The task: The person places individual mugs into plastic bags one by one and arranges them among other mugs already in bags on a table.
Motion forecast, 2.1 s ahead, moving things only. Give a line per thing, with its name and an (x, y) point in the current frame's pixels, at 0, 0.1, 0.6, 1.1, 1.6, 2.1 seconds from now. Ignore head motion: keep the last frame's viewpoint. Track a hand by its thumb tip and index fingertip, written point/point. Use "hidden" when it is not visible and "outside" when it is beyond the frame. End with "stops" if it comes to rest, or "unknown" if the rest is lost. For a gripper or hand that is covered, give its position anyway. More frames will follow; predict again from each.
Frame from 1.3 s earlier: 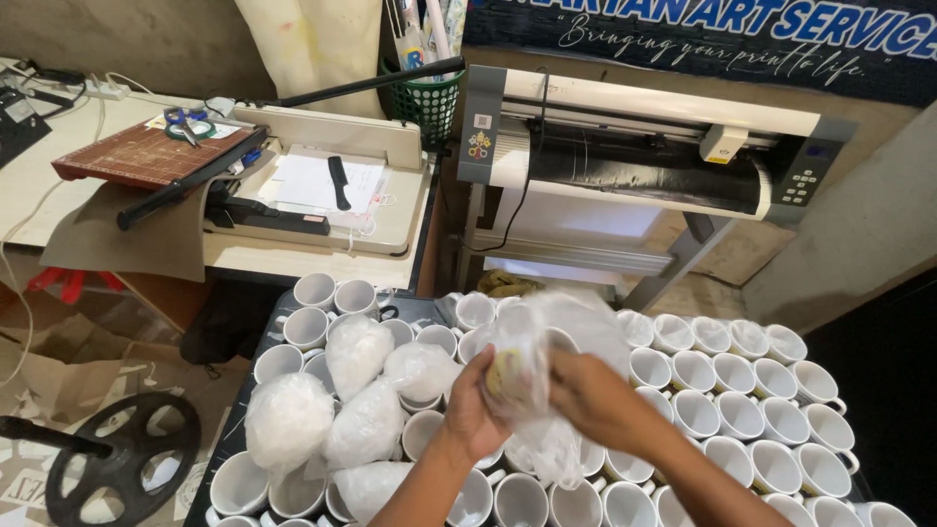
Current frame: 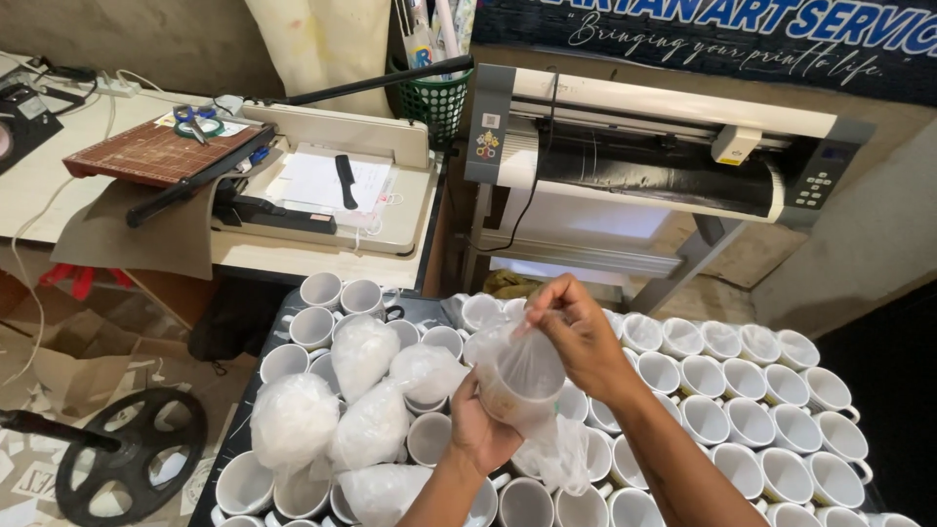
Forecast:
clear plastic bag: (515, 366) (518, 365) (519, 378) (525, 366) (530, 355) (545, 360)
left hand: (482, 363)/(524, 346) (483, 366)/(523, 348) (486, 366)/(530, 356) (473, 357)/(522, 346) (464, 353)/(513, 340) (479, 355)/(523, 350)
right hand: (535, 312)/(539, 309) (567, 285)/(571, 286) (519, 352)/(517, 341) (540, 381)/(548, 303) (573, 325)/(566, 311) (539, 415)/(525, 398)

